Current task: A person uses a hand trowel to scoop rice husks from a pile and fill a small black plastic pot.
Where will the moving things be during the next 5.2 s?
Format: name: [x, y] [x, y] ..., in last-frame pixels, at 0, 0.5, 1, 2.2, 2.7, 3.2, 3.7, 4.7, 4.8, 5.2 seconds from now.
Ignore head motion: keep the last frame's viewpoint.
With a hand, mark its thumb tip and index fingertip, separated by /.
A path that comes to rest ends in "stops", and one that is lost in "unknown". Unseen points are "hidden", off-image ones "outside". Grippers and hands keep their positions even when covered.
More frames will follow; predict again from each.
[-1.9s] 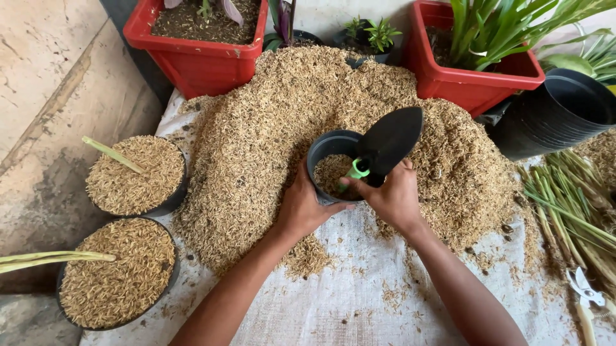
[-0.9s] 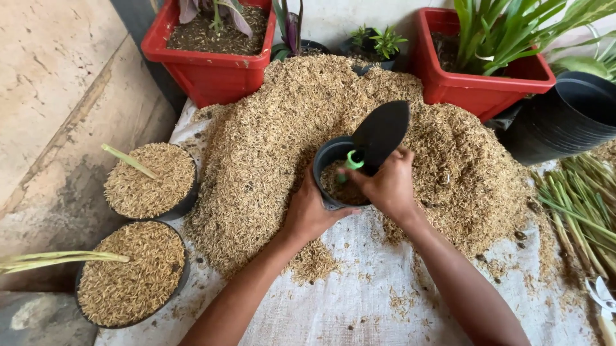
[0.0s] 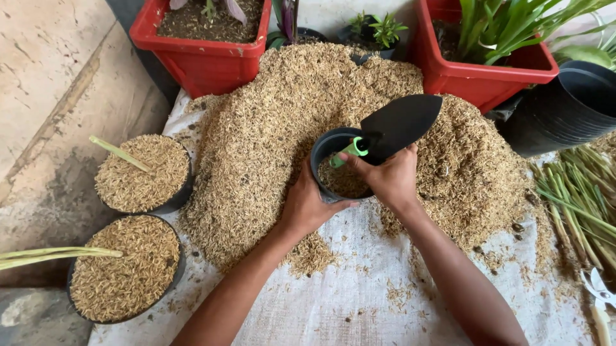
black hand trowel with green handle: [385, 136] [382, 140] [382, 137] [385, 134] [379, 136] [372, 140] [369, 140] [377, 145] stops
right hand: [342, 158]/[362, 151] [335, 164]/[358, 155] [347, 167]/[367, 157] [345, 166]/[362, 153] [343, 159]/[359, 147] [336, 162]/[360, 152] [330, 161]/[346, 153] [347, 178]/[362, 162] [352, 179]/[366, 165] [354, 172]/[378, 165]

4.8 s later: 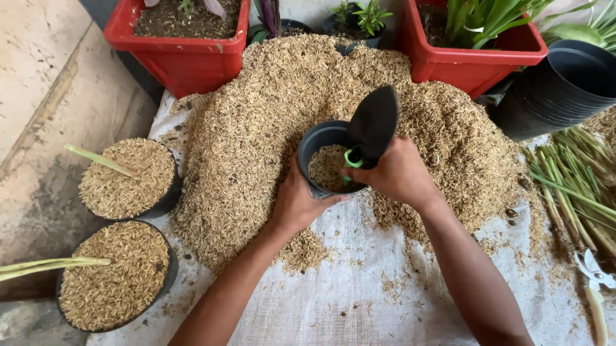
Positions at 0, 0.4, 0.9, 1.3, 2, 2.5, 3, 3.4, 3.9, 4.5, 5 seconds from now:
black hand trowel with green handle: [367, 137] [368, 133] [359, 134] [356, 139] [366, 135] [365, 134] [357, 135] [360, 136] [380, 127] [446, 115] [393, 164]
right hand: [341, 173]/[355, 158] [343, 165]/[367, 157] [343, 155]/[360, 145] [321, 165]/[342, 152] [338, 169]/[357, 159] [337, 164]/[357, 159] [329, 175]/[345, 162] [324, 155]/[343, 137] [337, 144]/[348, 122] [438, 151]/[457, 150] [406, 187]/[412, 181]

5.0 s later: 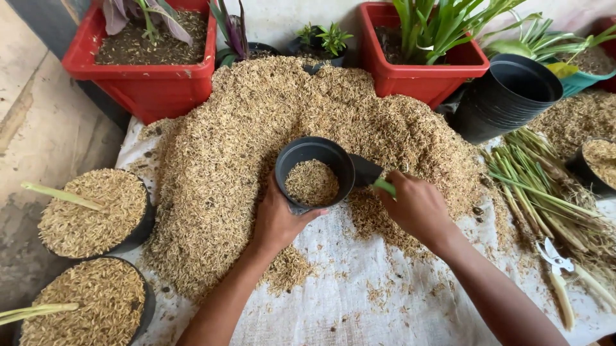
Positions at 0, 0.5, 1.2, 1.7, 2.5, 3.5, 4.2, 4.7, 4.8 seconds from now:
black hand trowel with green handle: [366, 174] [361, 152] [377, 151] [372, 154] [358, 157] [342, 175] [364, 156] [341, 166] [343, 163]
right hand: [381, 195]/[385, 189] [369, 174]/[376, 166] [386, 172]/[392, 165] [384, 177]/[391, 167] [375, 179]/[382, 167] [364, 194]/[367, 179] [383, 178]/[389, 166] [366, 187]/[369, 171] [367, 184]/[375, 168]

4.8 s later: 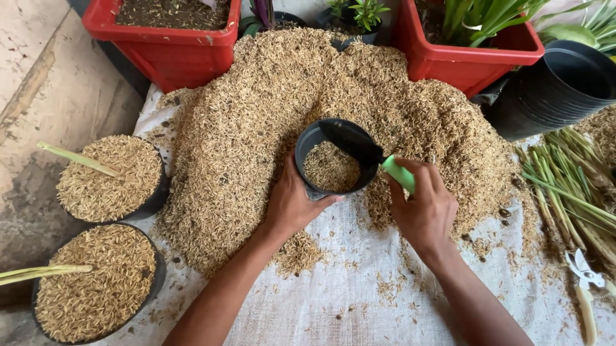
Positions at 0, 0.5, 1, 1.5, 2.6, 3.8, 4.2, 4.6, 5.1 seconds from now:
black hand trowel with green handle: [366, 151] [388, 129] [385, 123] [376, 148] [387, 119] [358, 138] [361, 139] [366, 136] [372, 130]
right hand: [389, 176]/[399, 160] [382, 180]/[375, 166] [346, 171]/[352, 149] [334, 175]/[351, 161] [342, 146]/[359, 135] [317, 157]/[335, 147] [321, 165]/[340, 155] [323, 166]/[337, 150] [349, 163]/[364, 153]

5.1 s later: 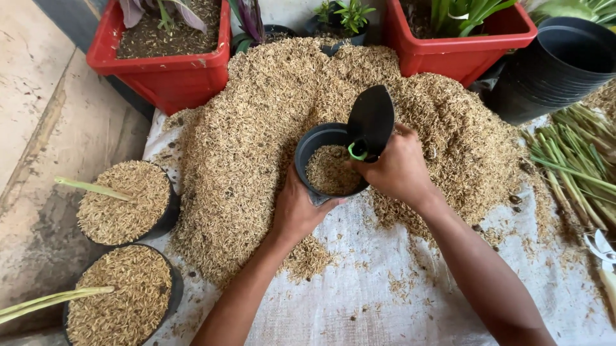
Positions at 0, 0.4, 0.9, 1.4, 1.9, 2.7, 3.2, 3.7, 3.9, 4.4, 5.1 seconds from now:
black hand trowel with green handle: [368, 131] [363, 137] [337, 122] [364, 134] [359, 128] [355, 135] [357, 136] [342, 146] [342, 144] [379, 130] [367, 140]
right hand: [349, 165]/[362, 153] [331, 166]/[350, 158] [313, 155]/[334, 151] [332, 154]/[357, 150] [344, 164]/[360, 156] [336, 160]/[351, 160] [337, 155]/[358, 152] [323, 168]/[347, 170] [317, 169]/[338, 163] [344, 153]/[345, 136] [338, 161]/[340, 149]

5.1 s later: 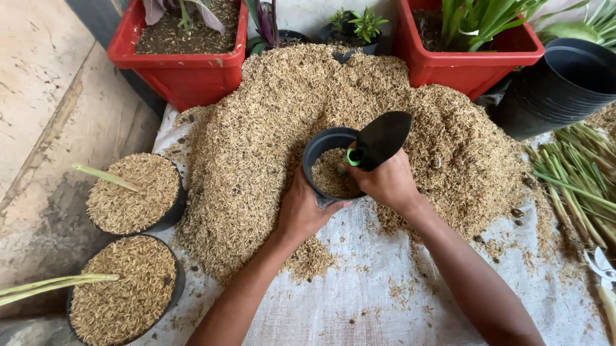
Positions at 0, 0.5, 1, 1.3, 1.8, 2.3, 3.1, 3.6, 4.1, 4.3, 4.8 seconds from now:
black hand trowel with green handle: [373, 145] [369, 147] [364, 147] [363, 147] [359, 148] [357, 148] [426, 125] [493, 109] [424, 153] [412, 165] [407, 168]
right hand: [344, 165]/[346, 152] [341, 165]/[343, 153] [341, 167]/[340, 155] [342, 168]/[341, 157] [334, 166]/[338, 151] [338, 165]/[343, 152] [371, 149]/[376, 136] [417, 132]/[441, 124] [415, 184]/[430, 178] [418, 186]/[430, 178] [411, 191]/[424, 184]

